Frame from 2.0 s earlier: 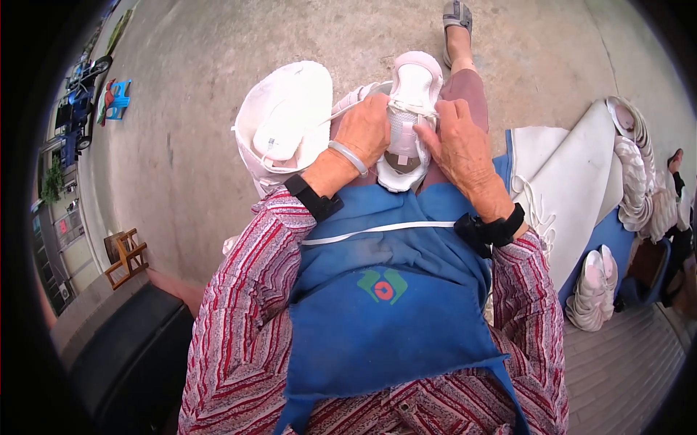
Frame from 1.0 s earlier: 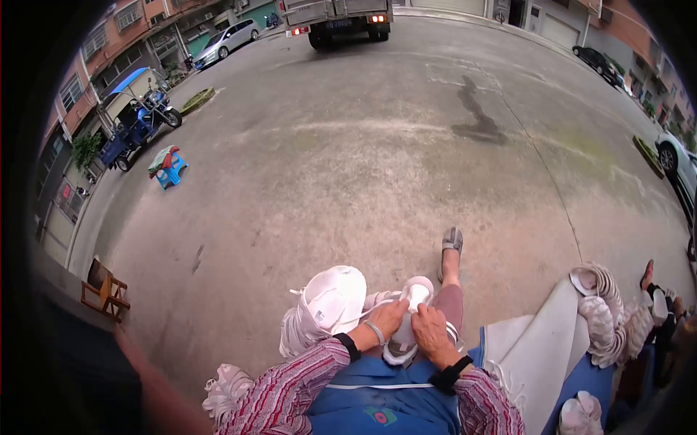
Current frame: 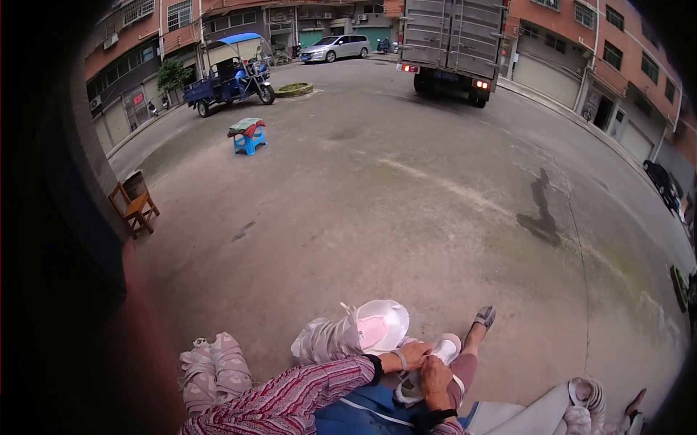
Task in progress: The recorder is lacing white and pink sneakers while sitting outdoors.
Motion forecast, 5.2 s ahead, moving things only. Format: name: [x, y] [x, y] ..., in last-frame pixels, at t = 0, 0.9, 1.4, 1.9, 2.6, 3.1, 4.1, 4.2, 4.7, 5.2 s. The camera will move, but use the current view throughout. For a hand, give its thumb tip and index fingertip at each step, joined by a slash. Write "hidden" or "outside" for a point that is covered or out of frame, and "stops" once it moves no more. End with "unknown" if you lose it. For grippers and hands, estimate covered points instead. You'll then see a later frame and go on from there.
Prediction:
white shoelace: [433, 361] [439, 373] [440, 359] [451, 386] [441, 378] [438, 365] [434, 367] [436, 368] [435, 369] [439, 376]
left hand: [429, 356]/[427, 352] [422, 360]/[424, 356] [446, 342]/[436, 330] [448, 348]/[436, 341] [429, 357]/[428, 351] [432, 360]/[431, 356] [428, 354]/[423, 352] [430, 358]/[425, 353] [429, 357]/[426, 357] [436, 356]/[432, 350]
right hand: [426, 359]/[429, 363] [442, 399]/[440, 397] [445, 362]/[436, 368] [523, 427]/outside [468, 406]/[469, 406] [444, 370]/[449, 367] [440, 379]/[443, 382] [438, 381]/[441, 384] [438, 386]/[436, 387] [440, 394]/[437, 396]

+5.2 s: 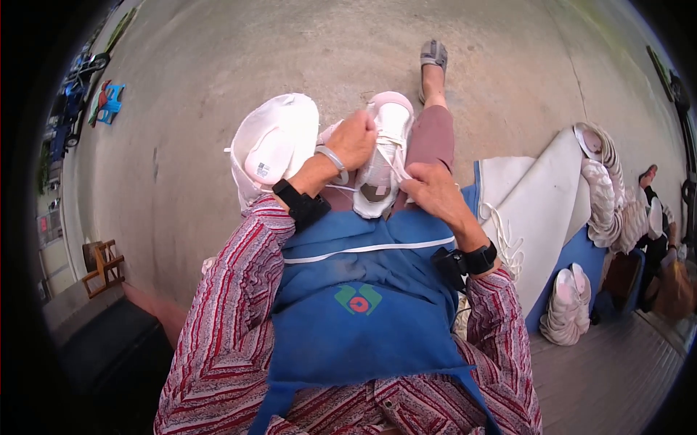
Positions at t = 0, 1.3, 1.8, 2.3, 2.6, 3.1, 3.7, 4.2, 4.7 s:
white and pink sneaker: [383, 154] [372, 151] [372, 151] [372, 151] [372, 151] [372, 151] [372, 151] [370, 141] [368, 136]
white shoelace: [392, 154] [425, 238] [410, 205] [415, 176] [418, 181] [409, 198] [387, 184] [372, 146] [373, 137]
left hand: [373, 130]/[364, 124] [331, 165]/[327, 171] [294, 225]/[293, 231] [300, 298]/[297, 296] [292, 294]/[290, 289] [279, 258]/[276, 254] [327, 211]/[327, 212] [360, 182]/[365, 189] [355, 159]/[360, 170]
right hand: [405, 181]/[405, 185] [518, 206]/[508, 198] [489, 225]/[485, 228] [466, 256]/[462, 259] [460, 247]/[455, 254] [453, 237]/[447, 240] [402, 189]/[406, 182] [371, 170]/[386, 161] [375, 163]/[382, 158]

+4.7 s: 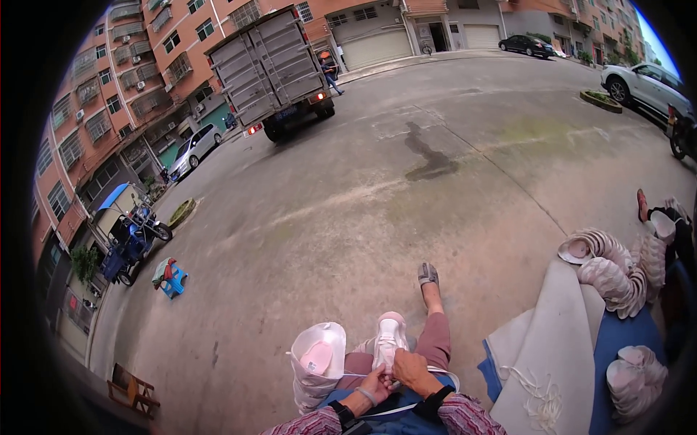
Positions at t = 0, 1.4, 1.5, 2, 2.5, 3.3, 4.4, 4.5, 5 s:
white shoelace: [392, 346] [396, 360] [394, 358] [387, 360] [374, 371] [388, 349] [396, 364] stops
left hand: [383, 363]/[388, 370] [364, 365]/[370, 369] [363, 356]/[367, 356] [384, 345]/[380, 350] [388, 355]/[385, 369] [381, 358]/[384, 349] [408, 384]/[404, 391] [409, 384]/[407, 393] [397, 388]/[397, 402]
right hand: [396, 363]/[401, 359] [409, 380]/[416, 376] [409, 378]/[415, 377] [381, 386]/[389, 389] [363, 398]/[370, 394] [397, 347]/[399, 342] [402, 363]/[397, 368] [399, 360]/[394, 365] [408, 356]/[404, 363]

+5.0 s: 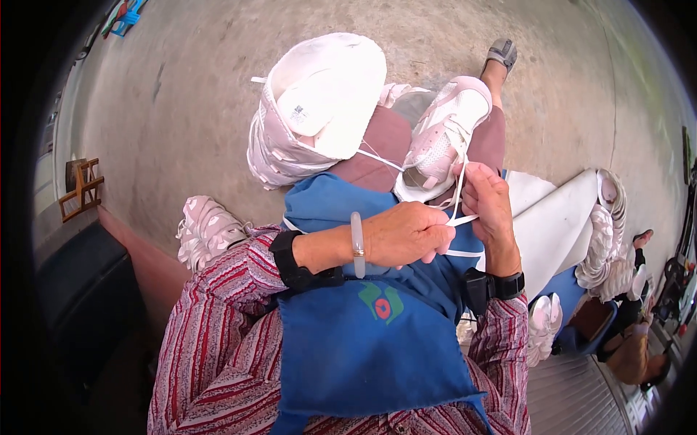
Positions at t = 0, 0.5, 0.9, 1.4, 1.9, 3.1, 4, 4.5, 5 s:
white shoelace: [460, 174] [448, 168] [454, 140] [457, 147] [449, 140] stops
left hand: [451, 233]/[436, 252] [419, 216]/[406, 232] [165, 98]/[171, 109] [184, 74]/[208, 59] [431, 133]/[426, 123] [418, 163]/[413, 164] [422, 162]/[421, 175] [406, 140]/[402, 152] [416, 133]/[417, 133]
right hand: [471, 166]/[457, 170] [481, 171]/[469, 177] [506, 184]/[501, 190] [515, 180]/[514, 178] [463, 166]/[467, 154] [446, 212]/[455, 210] [460, 182]/[466, 179] [481, 200]/[483, 194] [469, 185]/[469, 177]

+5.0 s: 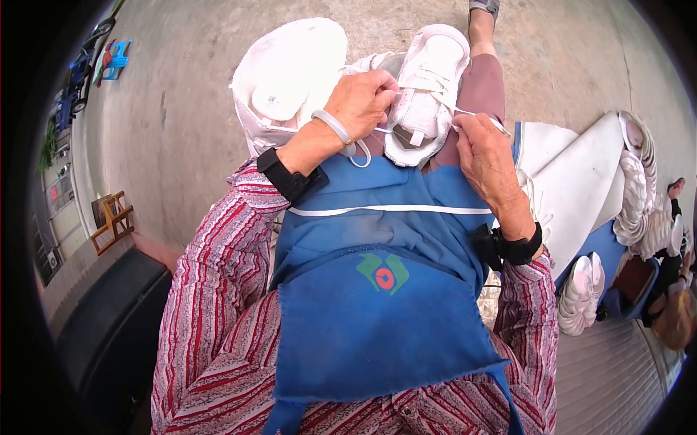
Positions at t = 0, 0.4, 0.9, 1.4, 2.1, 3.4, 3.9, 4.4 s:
white shoelace: [429, 92] [430, 90] [430, 87] [426, 87] [433, 84] [430, 81] [438, 83] [416, 72]
left hand: [394, 93]/[398, 94] [397, 87]/[402, 84] [395, 84]/[395, 82] [397, 77]/[396, 72] [409, 82]/[407, 65] [403, 106]/[403, 78] [401, 102]/[394, 69] [403, 82]/[400, 72]
right hand: [465, 136]/[461, 127] [462, 116]/[466, 114] [462, 107]/[463, 106] [455, 103]/[456, 103] [440, 123]/[461, 109] [449, 108]/[448, 101] [414, 129]/[413, 120] [416, 85]/[423, 78]

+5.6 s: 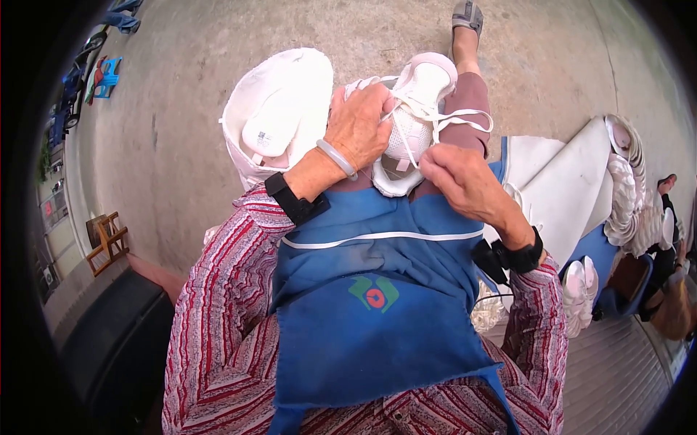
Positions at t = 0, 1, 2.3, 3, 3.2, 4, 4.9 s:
white shoelace: [414, 120] [426, 141] [414, 122] [415, 118] stops
left hand: [390, 117]/[383, 108] [403, 141]/[410, 149] [382, 126]/[412, 124] [394, 119]/[384, 112] [397, 115]/[391, 105] [395, 109]/[392, 119] [399, 116]/[400, 119]
right hand: [427, 167]/[434, 166] [476, 175]/[462, 183] [393, 216]/[399, 207] [409, 195]/[413, 188] [404, 188]/[404, 177] [407, 180]/[403, 175] [403, 177]/[397, 170]

